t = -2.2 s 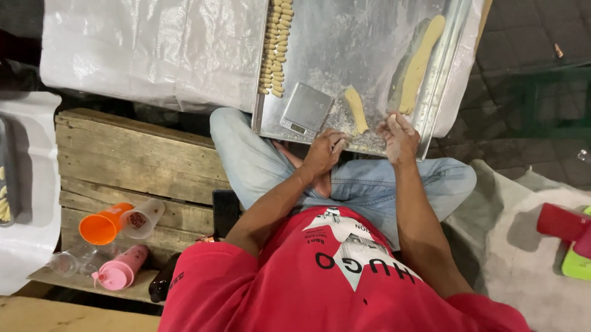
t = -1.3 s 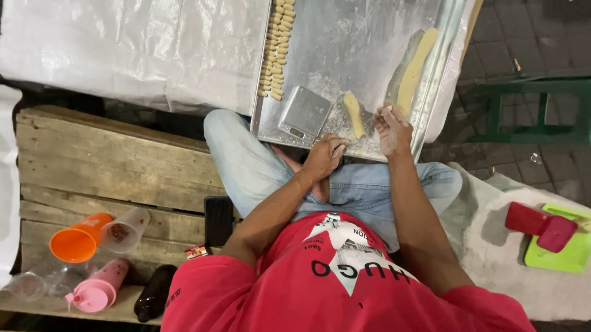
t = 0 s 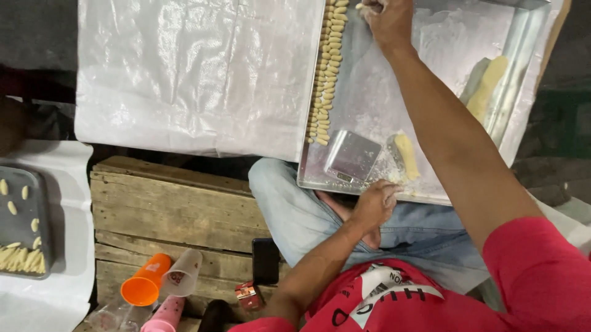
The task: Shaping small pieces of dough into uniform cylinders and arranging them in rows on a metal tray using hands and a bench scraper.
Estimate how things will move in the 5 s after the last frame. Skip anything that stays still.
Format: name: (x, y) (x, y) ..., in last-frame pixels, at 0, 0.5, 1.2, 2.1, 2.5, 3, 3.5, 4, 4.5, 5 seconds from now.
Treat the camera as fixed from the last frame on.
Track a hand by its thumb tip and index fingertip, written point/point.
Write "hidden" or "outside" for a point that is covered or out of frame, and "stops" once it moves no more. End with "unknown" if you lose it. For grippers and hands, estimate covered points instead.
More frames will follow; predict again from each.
short dough log: (406, 155) (406, 155) (406, 155) (412, 154) (416, 152) (410, 159) (408, 157) (419, 162) stops
small dough piece: hidden hidden hidden hidden hidden (390, 179) (378, 167) (413, 182) (418, 184) (421, 186)
left hand: (395, 197)/(402, 189) (393, 198)/(402, 191) (397, 204)/(398, 193) (411, 189)/(433, 176) (418, 187)/(427, 178) (400, 179)/(393, 173) (385, 168)/(373, 166) (409, 178)/(404, 181) (417, 186)/(415, 180) (424, 193)/(423, 185)

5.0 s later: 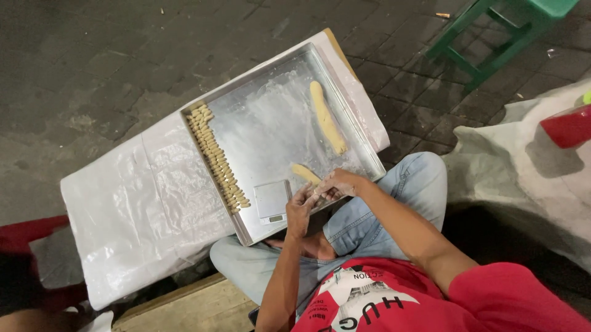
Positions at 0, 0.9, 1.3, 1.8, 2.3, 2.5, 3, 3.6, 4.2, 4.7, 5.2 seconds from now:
right hand: (318, 192)/(319, 192) (318, 191)/(316, 183) (314, 197)/(311, 184) (323, 178)/(322, 176) (335, 167)/(333, 161) (334, 169)/(333, 165) (335, 168)/(333, 160) (333, 167)/(331, 164) (340, 162)/(339, 158) (340, 161)/(339, 156) (337, 165)/(336, 163)

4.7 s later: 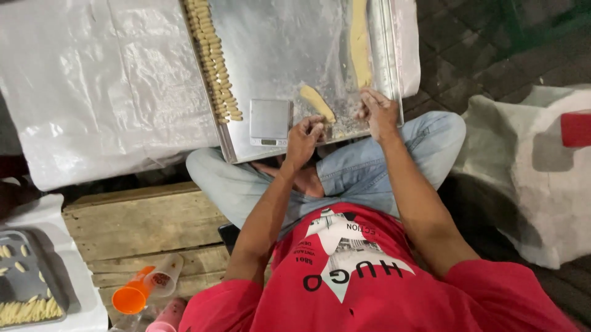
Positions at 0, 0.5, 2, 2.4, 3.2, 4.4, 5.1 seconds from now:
small dough piece: (318, 126) (318, 127) (319, 128) (320, 128) (319, 128) (336, 121) hidden
left hand: (322, 126)/(323, 118) (322, 127)/(323, 119) (322, 126)/(322, 120) (322, 127)/(322, 120) (321, 127)/(322, 120) (338, 118)/(334, 113) (228, 27)/(231, 33)
right hand: (362, 96)/(362, 89) (356, 99)/(355, 96) (348, 103)/(350, 97) (349, 105)/(349, 96) (348, 104)/(350, 99) (345, 110)/(342, 108) (348, 117)/(349, 108)

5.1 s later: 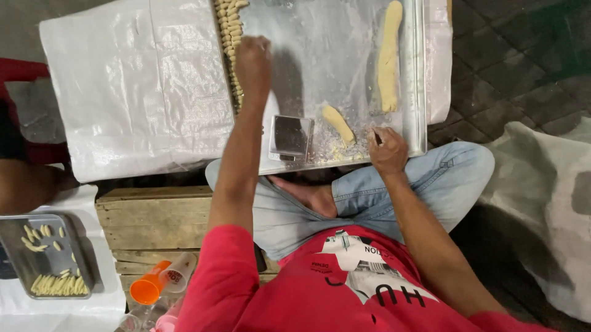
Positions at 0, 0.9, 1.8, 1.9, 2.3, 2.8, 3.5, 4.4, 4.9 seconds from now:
small dough piece: hidden hidden hidden hidden hidden (340, 141) (327, 135) (348, 150) (348, 147)
right hand: (373, 136)/(375, 127) (363, 130)/(369, 125) (358, 142)/(361, 130) (359, 141)/(361, 131) (366, 140)/(368, 135) (363, 138)/(362, 134) (348, 144)/(349, 136) (351, 148)/(353, 142) (351, 148)/(353, 141)

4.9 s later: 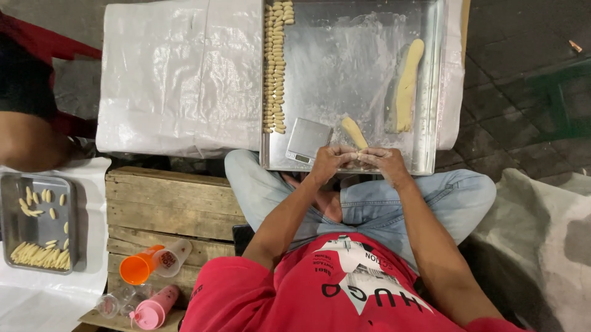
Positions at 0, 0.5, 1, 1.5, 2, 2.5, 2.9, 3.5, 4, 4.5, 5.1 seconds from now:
short dough log: (355, 133) (355, 133) (355, 133) (355, 133) (355, 133) (355, 133) (355, 133) (355, 133) (354, 132) (358, 131) (373, 123)
small dough piece: (358, 155) (356, 156) (357, 150) (352, 151) (351, 149) (353, 150) (344, 153) (347, 152) (344, 150) stops
left hand: (354, 155)/(354, 150) (359, 160)/(358, 151) (356, 151)/(355, 149) (352, 150)/(352, 146) (348, 147)/(348, 145) (352, 150)/(351, 145) (345, 152)/(341, 149) (348, 150)/(346, 144) stops
right hand: (361, 156)/(363, 151) (358, 155)/(361, 150) (356, 150)/(361, 144) (353, 157)/(355, 147) (356, 153)/(359, 146) (356, 149)/(359, 145) (378, 146)/(383, 137) (350, 153)/(352, 149) (359, 152)/(367, 140) (358, 141)/(366, 141) (370, 137)/(374, 136)

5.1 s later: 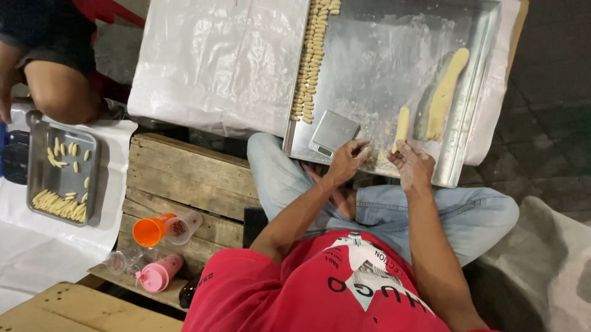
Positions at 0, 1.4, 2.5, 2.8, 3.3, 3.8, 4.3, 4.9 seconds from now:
short dough log: (402, 128) (405, 140) (430, 117) (436, 117) (463, 105) (442, 117) (415, 122) (409, 130)
small dough piece: (365, 150) (362, 150) (361, 144) (361, 144) (360, 146) (367, 149) (366, 147) (384, 149)
left hand: (370, 151)/(368, 143) (368, 148)/(368, 147) (367, 142)/(369, 149) (368, 144)/(370, 150) (367, 142)/(369, 150) (372, 150)/(374, 142) (369, 146)/(371, 143) (385, 149)/(384, 145)
right hand: (398, 141)/(401, 141) (406, 149)/(401, 150) (427, 135)/(425, 129) (432, 136)/(429, 127) (455, 128)/(454, 114) (437, 139)/(438, 124) (413, 142)/(420, 132) (386, 152)/(388, 144)

